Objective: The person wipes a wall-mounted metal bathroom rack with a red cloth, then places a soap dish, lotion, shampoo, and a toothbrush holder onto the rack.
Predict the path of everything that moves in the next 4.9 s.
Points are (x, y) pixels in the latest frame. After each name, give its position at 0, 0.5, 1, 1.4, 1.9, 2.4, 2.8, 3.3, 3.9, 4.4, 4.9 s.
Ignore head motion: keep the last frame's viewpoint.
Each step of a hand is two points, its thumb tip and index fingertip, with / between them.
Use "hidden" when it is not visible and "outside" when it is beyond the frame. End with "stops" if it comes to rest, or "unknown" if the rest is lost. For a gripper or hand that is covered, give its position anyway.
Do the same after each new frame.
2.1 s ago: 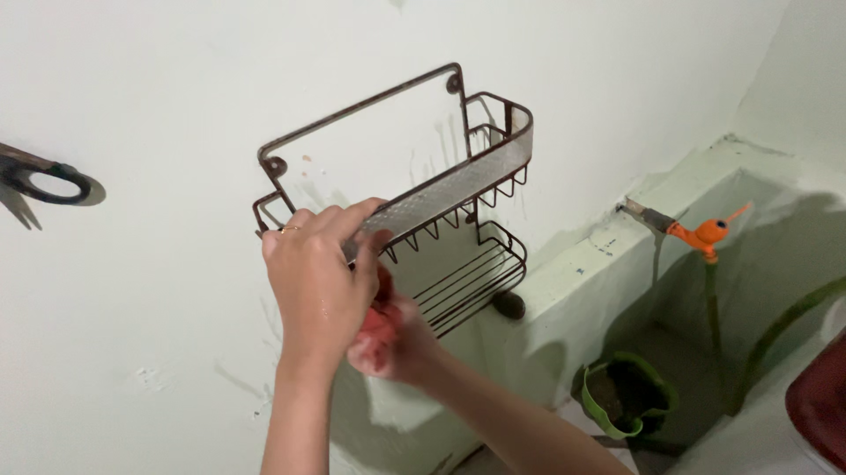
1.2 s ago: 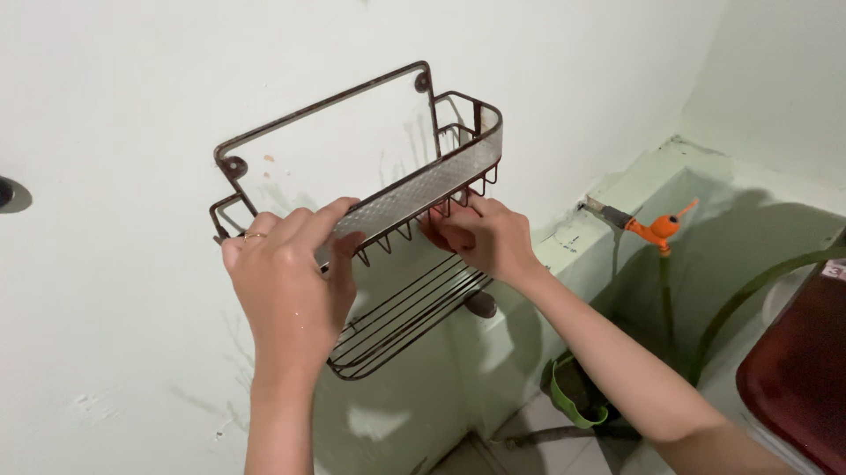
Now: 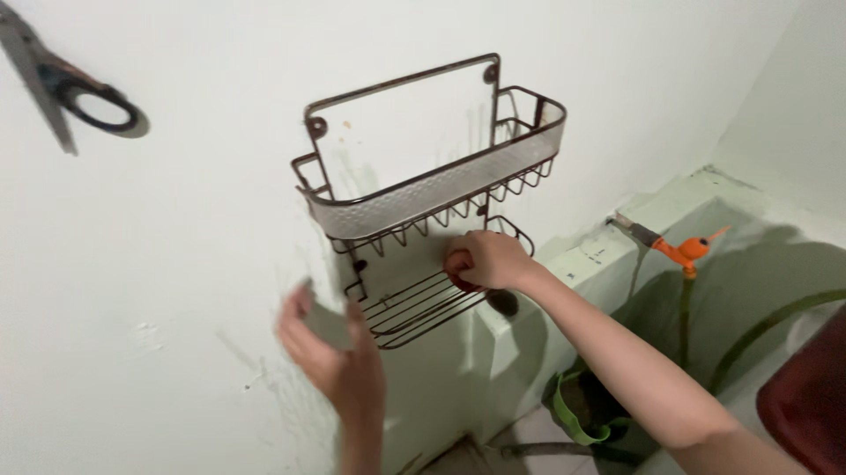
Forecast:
red cloth: (459, 269) (420, 285) (369, 309) (402, 295) (548, 225) (552, 253) (521, 274) (431, 318) (451, 365) (480, 314) (365, 367)
left hand: (354, 297)/(301, 287) (377, 319)/(364, 307) (341, 326)/(362, 312) (369, 305)/(379, 304) (415, 315)/(391, 294) (406, 326)/(418, 313) (408, 324)/(418, 311) (410, 321)/(420, 309) (397, 327)/(380, 301) (379, 341)/(363, 317) (347, 355)/(349, 335)
right hand: (463, 270)/(455, 270) (424, 296)/(412, 290) (380, 327)/(363, 305) (402, 338)/(384, 313) (547, 243)/(543, 208) (558, 237)/(546, 241) (545, 270)/(521, 259) (443, 316)/(419, 300) (475, 348)/(439, 340) (480, 326)/(490, 288) (360, 394)/(363, 346)

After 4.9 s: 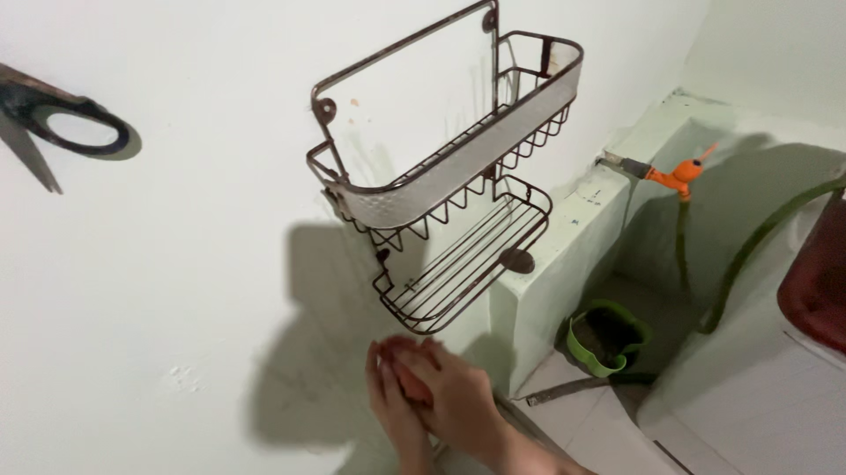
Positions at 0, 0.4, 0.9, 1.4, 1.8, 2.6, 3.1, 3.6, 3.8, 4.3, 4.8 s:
red cloth: (407, 372) (431, 395) (390, 327) (469, 348) (502, 293) (550, 191) (521, 247) (504, 244) (504, 246) (517, 206) (488, 218)
left hand: (384, 364)/(379, 342) (413, 384)/(394, 359) (372, 315)/(366, 296) (430, 354)/(428, 328) (467, 318)/(453, 288) (484, 283)/(488, 275) (481, 283)/(485, 274) (482, 281)/(485, 272) (482, 285)/(484, 275) (483, 294)/(460, 273) (422, 325)/(401, 314)
right hand: (411, 401)/(403, 352) (441, 363)/(413, 364) (478, 373)/(454, 370) (458, 374)/(457, 319) (512, 314)/(516, 280) (558, 188)/(537, 176) (530, 246)/(531, 254) (504, 245)/(499, 253) (510, 248)/(503, 257) (540, 206)/(523, 187) (506, 218)/(509, 212)

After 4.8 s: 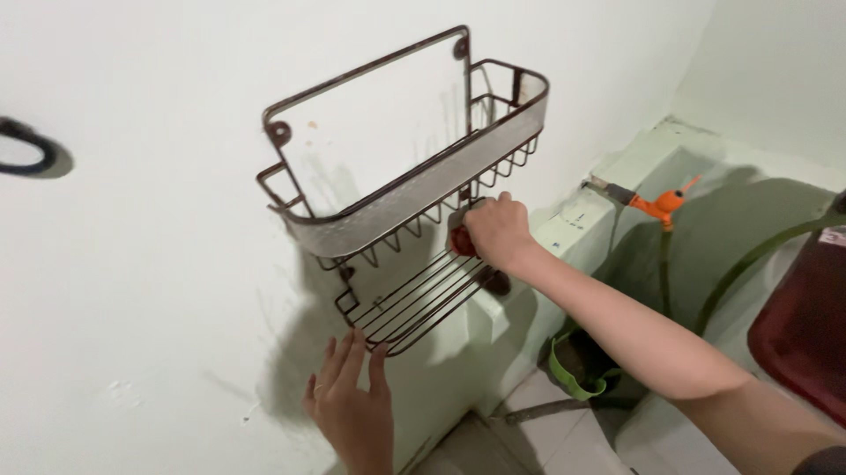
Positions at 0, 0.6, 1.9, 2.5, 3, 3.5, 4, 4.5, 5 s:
red cloth: (461, 239) (382, 313) (478, 281) (391, 345) (462, 409) (532, 453) outside (733, 290) (719, 143)
left hand: (379, 347)/(359, 334) (379, 345)/(364, 333) (365, 358)/(350, 341) (371, 356)/(355, 344) (439, 389)/(431, 379) (521, 439)/(515, 427) outside/(611, 470) (621, 319)/(613, 308) (619, 194)/(613, 192)
right hand: (480, 240)/(483, 233) (389, 310)/(379, 307) (490, 282)/(469, 281) (411, 347)/(399, 340) (468, 394)/(451, 377) (543, 432)/(530, 419) outside (747, 286)/(758, 274) (724, 136)/(738, 124)

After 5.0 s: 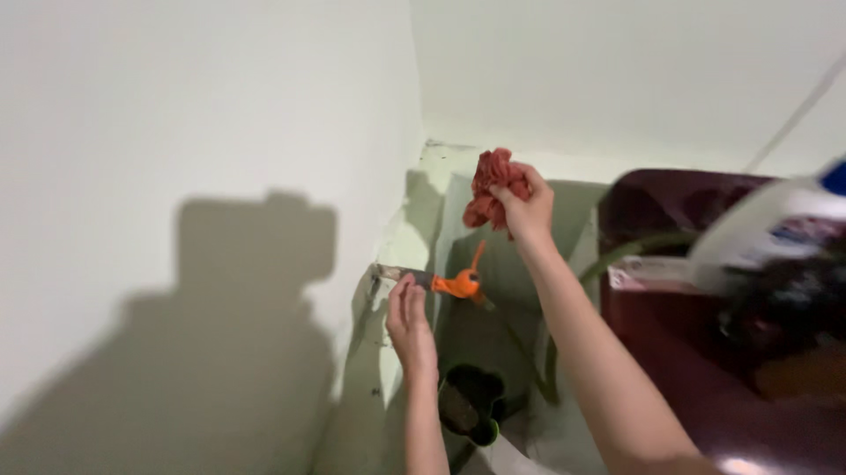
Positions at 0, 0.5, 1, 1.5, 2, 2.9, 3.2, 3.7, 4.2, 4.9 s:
red cloth: (493, 190) (457, 161) (438, 167) (428, 192) (405, 244) (438, 200) (407, 254) (447, 217) (457, 229) (450, 166)
left hand: (415, 288)/(410, 275) (401, 300)/(401, 295) (405, 323)/(405, 317) (402, 312)/(406, 308) (401, 314)/(401, 313) (411, 323)/(414, 321) (408, 323)/(412, 326) (408, 323)/(411, 327) (426, 233)/(422, 229) (424, 324)/(414, 317)
right hand: (495, 182)/(504, 163) (462, 163)/(459, 149) (448, 174)/(442, 161) (443, 200)/(430, 195) (424, 247)/(409, 248) (453, 209)/(435, 206) (425, 253)/(407, 256) (448, 203)/(430, 208) (456, 226)/(438, 236) (457, 182)/(451, 153)

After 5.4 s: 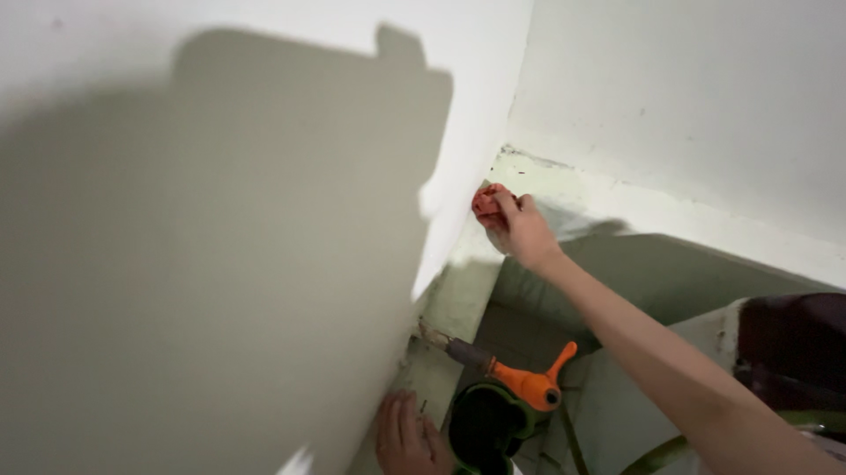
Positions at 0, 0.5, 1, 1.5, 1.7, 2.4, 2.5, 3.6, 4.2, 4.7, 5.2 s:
red cloth: (490, 206) (463, 237) (434, 298) (433, 330) (384, 385) (394, 395) (386, 402) outside outside outside outside
left hand: (424, 413)/(410, 394) (431, 413)/(407, 383) (429, 409)/(411, 376) (426, 438)/(403, 407) outside/(401, 445) outside outside outside outside outside outside
right hand: (493, 226)/(496, 191) (472, 257)/(468, 220) (452, 318)/(426, 285) (433, 348)/(416, 322) (402, 424)/(398, 363) (405, 431)/(395, 393) (395, 444)/(385, 402) outside outside outside outside

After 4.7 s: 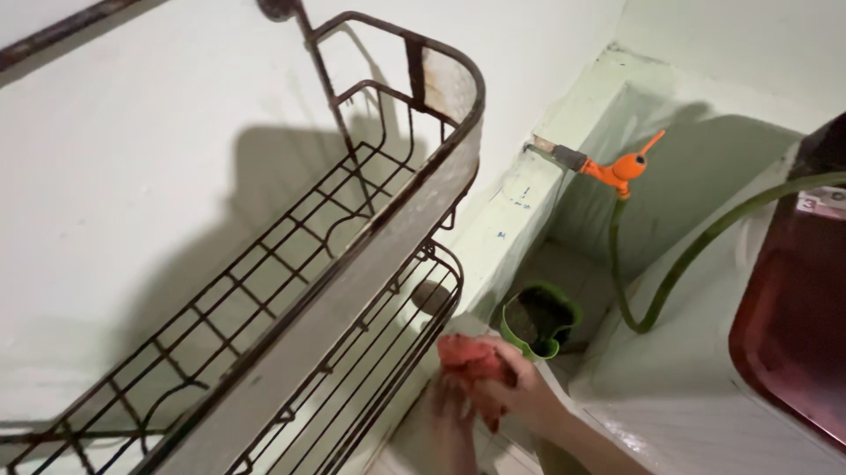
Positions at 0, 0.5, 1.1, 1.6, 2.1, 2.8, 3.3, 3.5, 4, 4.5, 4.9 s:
red cloth: (473, 365) (422, 332) (438, 367) (424, 336) (434, 351) (483, 416) (491, 276) (499, 296) (391, 448) outside (373, 282)
left hand: (444, 383)/(441, 363) (416, 379)/(410, 363) (404, 392)/(401, 378) (406, 411)/(407, 405) (423, 420)/(413, 411) (465, 412)/(463, 400) outside outside outside outside outside
right hand: (478, 377)/(472, 341) (431, 357)/(414, 333) (423, 395)/(418, 383) (428, 377)/(410, 358) (455, 382)/(441, 376) (490, 401)/(465, 379) (487, 288)/(496, 256) (493, 312)/(493, 291) (377, 466)/(362, 442) outside (391, 295)/(367, 265)

